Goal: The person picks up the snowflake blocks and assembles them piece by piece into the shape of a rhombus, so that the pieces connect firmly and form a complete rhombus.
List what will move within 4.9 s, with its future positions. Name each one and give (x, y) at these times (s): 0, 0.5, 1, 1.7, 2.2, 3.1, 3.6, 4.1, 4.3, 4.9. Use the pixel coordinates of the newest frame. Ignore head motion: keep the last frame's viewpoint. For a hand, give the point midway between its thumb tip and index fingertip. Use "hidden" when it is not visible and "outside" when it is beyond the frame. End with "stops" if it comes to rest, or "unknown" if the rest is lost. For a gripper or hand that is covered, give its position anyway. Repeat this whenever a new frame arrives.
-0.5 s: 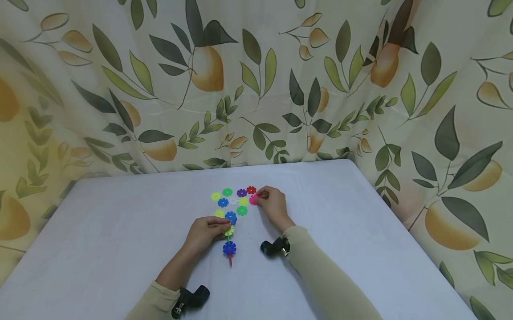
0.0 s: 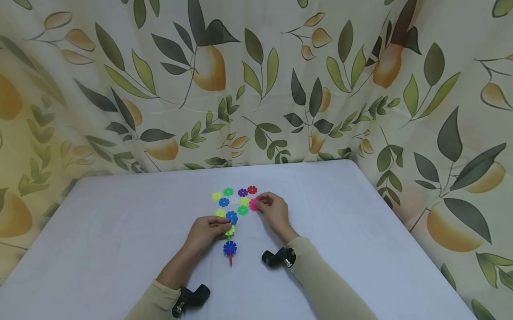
pink snowflake block: (254, 204) (247, 210) (243, 213) (238, 215) (238, 216) (234, 223) (232, 226) stops
right hand: (265, 200) (257, 205) (253, 208) (249, 211) (249, 212) (245, 218) (243, 221) (253, 205) (251, 208) (250, 209)

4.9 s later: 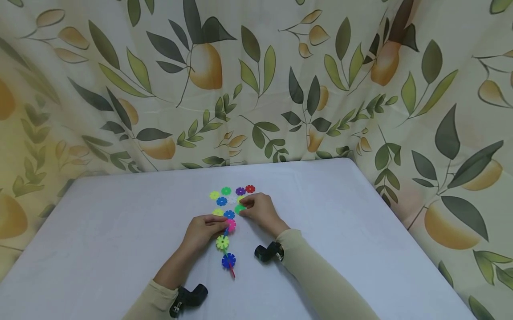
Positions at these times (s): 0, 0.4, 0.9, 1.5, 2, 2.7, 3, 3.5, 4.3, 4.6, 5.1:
green snowflake block: (240, 209) (240, 209) (240, 209) (238, 212) (236, 213) (234, 216) stops
right hand: (248, 208) (247, 209) (249, 209) (248, 208) (247, 210) (244, 215) (244, 216) (243, 216) (252, 205) (260, 189) (258, 186)

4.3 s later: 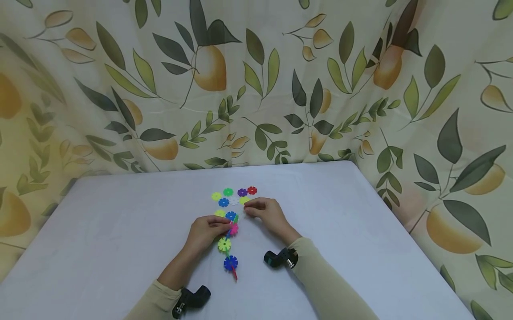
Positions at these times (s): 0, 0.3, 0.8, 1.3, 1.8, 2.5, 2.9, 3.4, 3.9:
red snowflake block: (252, 190) (252, 190) (252, 190) (252, 189) (254, 194) (244, 207) (241, 211) (239, 215) (238, 218)
right hand: (254, 207) (262, 190) (260, 187) (260, 190) (261, 194) (253, 203) (250, 207) (248, 210) (247, 213)

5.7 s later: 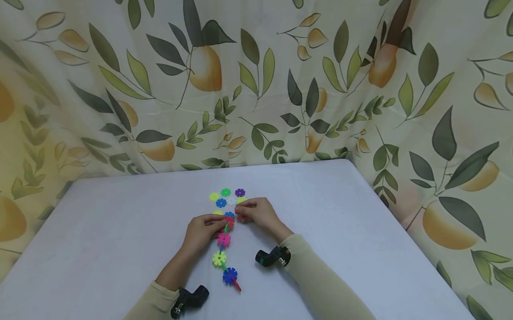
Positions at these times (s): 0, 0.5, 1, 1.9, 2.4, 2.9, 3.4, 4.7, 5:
yellow snowflake block: (240, 200) (240, 200) (242, 201) (243, 200) (245, 200) (247, 212) (245, 223) (238, 226) (239, 225)
right hand: (244, 208) (254, 195) (251, 198) (253, 200) (254, 202) (256, 213) (254, 223) (247, 228) (247, 228)

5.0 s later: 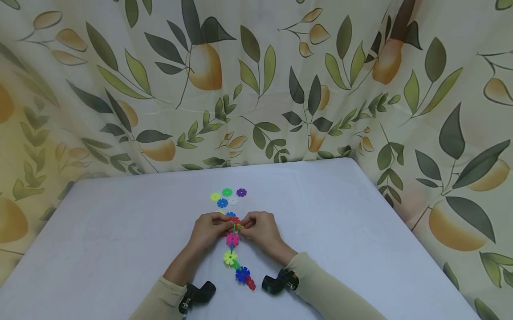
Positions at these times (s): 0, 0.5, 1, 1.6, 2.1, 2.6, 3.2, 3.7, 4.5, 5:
purple snowflake block: (241, 192) (241, 192) (241, 192) (241, 192) (242, 192) (241, 192) (247, 195) (250, 212) (245, 230) (244, 234)
right hand: (248, 228) (246, 226) (246, 227) (258, 201) (253, 187) (250, 191) (256, 193) (258, 209) (255, 226) (254, 230)

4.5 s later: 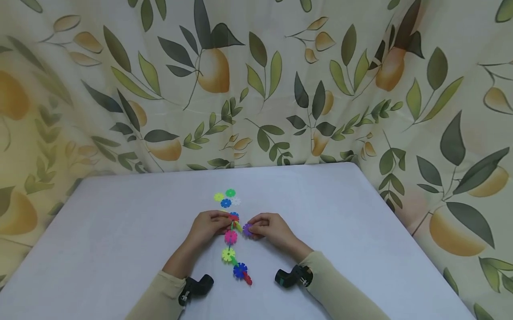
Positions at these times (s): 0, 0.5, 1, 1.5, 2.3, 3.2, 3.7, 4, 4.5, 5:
multicolored snowflake block chain: (228, 255) (229, 254) (228, 255) (228, 254) (232, 256) (233, 257) (230, 257) (224, 255) (211, 252) (210, 252)
pink snowflake block: (231, 237) (231, 236) (230, 237) (231, 236) (233, 238) (233, 238) (231, 239) (226, 237) (213, 235) (211, 234)
green snowflake block: (232, 227) (232, 226) (232, 226) (232, 225) (234, 227) (233, 227) (232, 227) (226, 226) (214, 224) (213, 223)
red snowflake block: (234, 220) (234, 218) (234, 219) (234, 218) (234, 219) (234, 219) (232, 221) (227, 220) (215, 217) (215, 216)
yellow snowflake block: (239, 228) (239, 226) (238, 226) (238, 226) (239, 226) (238, 225) (236, 226) (231, 226) (220, 222) (219, 222)
purple snowflake block: (248, 230) (247, 234) (246, 234) (246, 233) (245, 234) (244, 233) (242, 234) (238, 233) (226, 229) (224, 229)
left hand: (240, 218) (240, 218) (240, 218) (240, 218) (241, 221) (241, 222) (239, 221) (234, 220) (222, 216) (221, 216)
right hand: (258, 227) (256, 230) (256, 230) (256, 230) (255, 229) (255, 228) (253, 228) (253, 229) (248, 213) (239, 216)

